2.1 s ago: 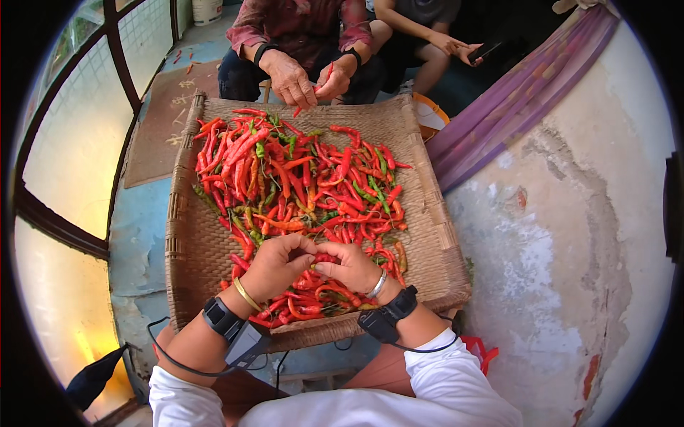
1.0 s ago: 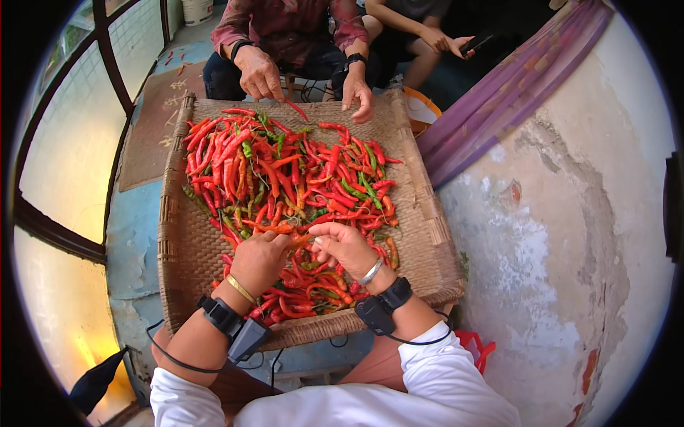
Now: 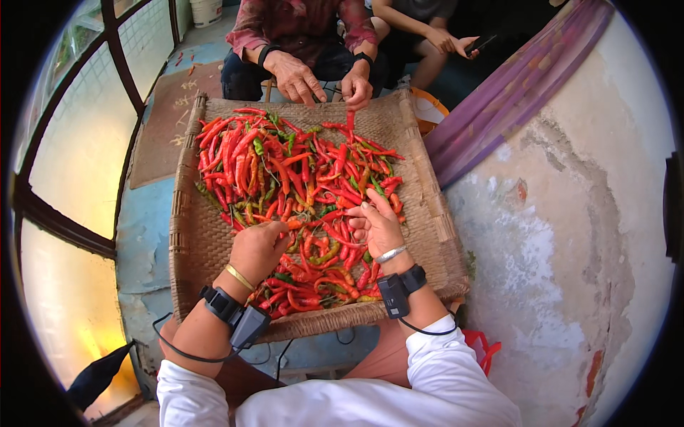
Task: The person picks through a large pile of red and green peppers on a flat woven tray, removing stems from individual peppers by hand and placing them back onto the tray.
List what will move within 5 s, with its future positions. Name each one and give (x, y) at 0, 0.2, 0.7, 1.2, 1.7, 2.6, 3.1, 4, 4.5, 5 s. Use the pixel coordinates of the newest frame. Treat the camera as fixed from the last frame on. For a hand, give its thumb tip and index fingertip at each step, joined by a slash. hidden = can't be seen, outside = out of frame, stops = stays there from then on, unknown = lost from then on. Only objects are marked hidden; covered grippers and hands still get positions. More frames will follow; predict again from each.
handful of red peppers: hidden hidden (278, 152) (270, 139) (268, 152) (278, 239) (297, 230) (297, 230) (297, 230) hidden
handful of red peppers: hidden hidden hidden (218, 149) (218, 149) (218, 149) (223, 150) (228, 146) (228, 153) (269, 228)
left hand: (286, 240)/(282, 231) (275, 241)/(272, 231) (286, 179)/(288, 166) (273, 171)/(277, 162) (264, 173)/(272, 169) (268, 272)/(275, 259) (261, 186)/(244, 141) (247, 159)/(244, 147) (242, 176)/(249, 155) (275, 270)/(293, 247)
right hand: (364, 204)/(365, 193) (340, 215)/(332, 210) (331, 224)/(323, 220) (324, 232)/(316, 228) (318, 235)/(311, 232) (319, 235)/(312, 232) (315, 240)/(308, 237) stops

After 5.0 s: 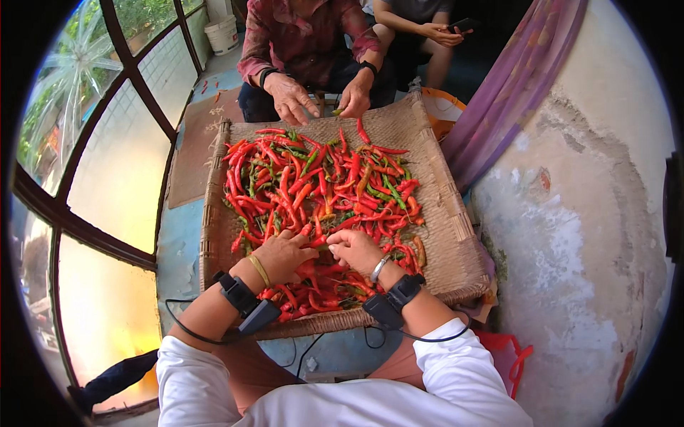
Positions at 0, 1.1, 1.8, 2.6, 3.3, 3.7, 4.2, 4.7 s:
red pepper: hidden hidden hidden hidden hidden (301, 228) (313, 225) (318, 221)
left hand: (298, 273)/(315, 251) (315, 253)/(313, 240) (312, 246)/(312, 235) (298, 237)/(297, 233) (301, 245)/(292, 238) (295, 234)/(294, 230) (294, 222)/(296, 221) (290, 220)/(288, 215)
right hand: (331, 247)/(328, 243) (327, 240)/(324, 237) (321, 240)/(319, 233) (328, 242)/(326, 228) (368, 200)/(376, 191) (342, 219)/(337, 218) (331, 222)/(331, 206) (332, 228)/(331, 230)

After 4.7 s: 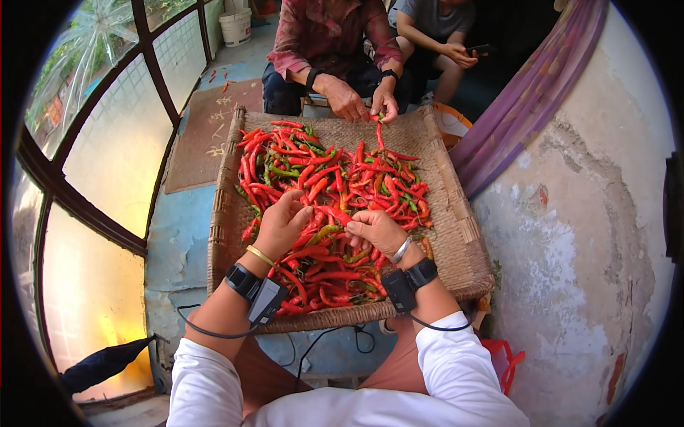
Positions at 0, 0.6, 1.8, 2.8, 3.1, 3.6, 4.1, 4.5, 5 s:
red pepper: hidden (319, 225) (357, 203) hidden hidden hidden hidden hidden hidden
small red pepper: hidden hidden hidden hidden (316, 223) (333, 227) hidden hidden hidden
yellow-green pepper: (324, 233) (324, 233) (324, 233) (324, 233) (324, 233) (324, 233) (326, 225) (340, 223) (382, 192)
left hand: (310, 211)/(306, 206) (317, 249)/(314, 242) (314, 229)/(313, 225) (319, 206)/(322, 201) (315, 252)/(314, 242) (323, 233)/(316, 226) (316, 237)/(308, 234) (314, 239)/(310, 226) (310, 236)/(314, 230)
right hand: (351, 221)/(348, 224) (340, 235)/(335, 229) (384, 194)/(377, 193) (334, 240)/(336, 245) (361, 207)/(353, 208) (345, 231)/(340, 230) (357, 208)/(355, 201) (361, 212)/(356, 209) (344, 221)/(344, 204)

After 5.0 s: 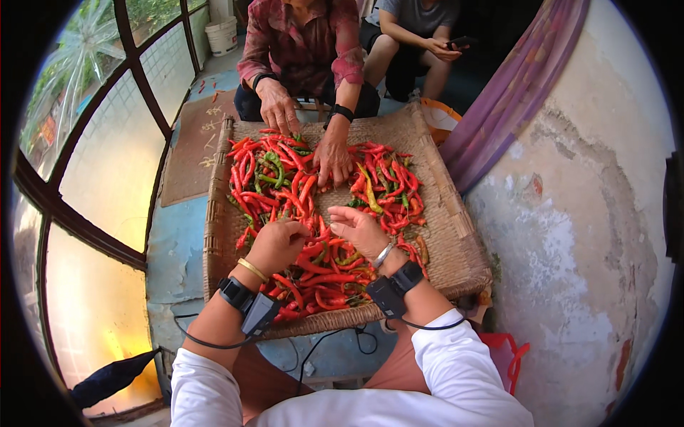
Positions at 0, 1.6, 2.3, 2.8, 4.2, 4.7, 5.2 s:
long orange-red pepper: hidden hidden hidden (320, 254) (317, 249) (331, 235) hidden
left hand: (301, 241)/(305, 235) (299, 248)/(297, 236) (298, 269)/(296, 262) (312, 253)/(313, 246) (313, 252)/(313, 242) (311, 261)/(309, 249) (290, 253)/(287, 238)
right hand: (334, 225)/(333, 207) (356, 211)/(355, 206) (327, 240)/(324, 233) (317, 264)/(315, 252) (316, 259)/(314, 248) (341, 221)/(339, 223) (354, 208)/(346, 205)

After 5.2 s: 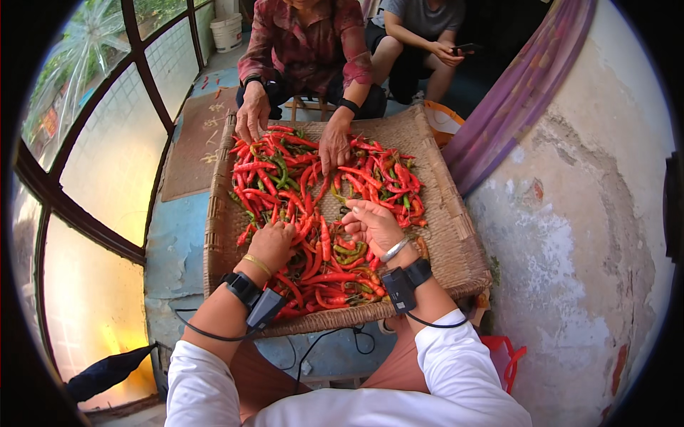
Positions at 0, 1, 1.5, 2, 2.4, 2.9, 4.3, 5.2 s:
large red pepper: hidden hidden hidden hidden (305, 262) (299, 270) (316, 266) (344, 243)
left hand: (292, 251)/(289, 236) (304, 241)/(303, 235) (299, 222)/(301, 220) (276, 270)/(290, 265) (295, 266)/(298, 258) (318, 247)/(314, 248) (323, 237)/(321, 235) (312, 227)/(315, 222)
right hand: (358, 207)/(349, 205) (325, 240)/(322, 223) (328, 240)/(329, 245) (357, 206)/(347, 205) (325, 241)/(320, 236) (327, 242)/(323, 238) (334, 257)/(333, 254) (345, 239)/(343, 236)

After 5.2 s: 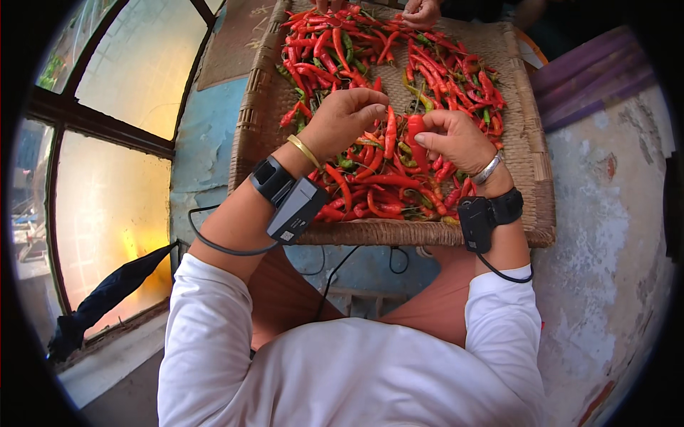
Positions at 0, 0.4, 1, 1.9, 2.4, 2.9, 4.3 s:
left hand: (381, 113)/(384, 108) (356, 148)/(364, 136) (383, 136)/(381, 128) (358, 153)/(365, 134) (371, 160)/(376, 152) (368, 145)/(362, 132) (383, 146)/(391, 134)
right hand: (421, 136)/(417, 133) (464, 84)/(450, 79) (394, 123)/(386, 117) (387, 141)/(393, 123) (381, 137)/(376, 138) (398, 138)/(388, 130) (385, 164)/(385, 154)

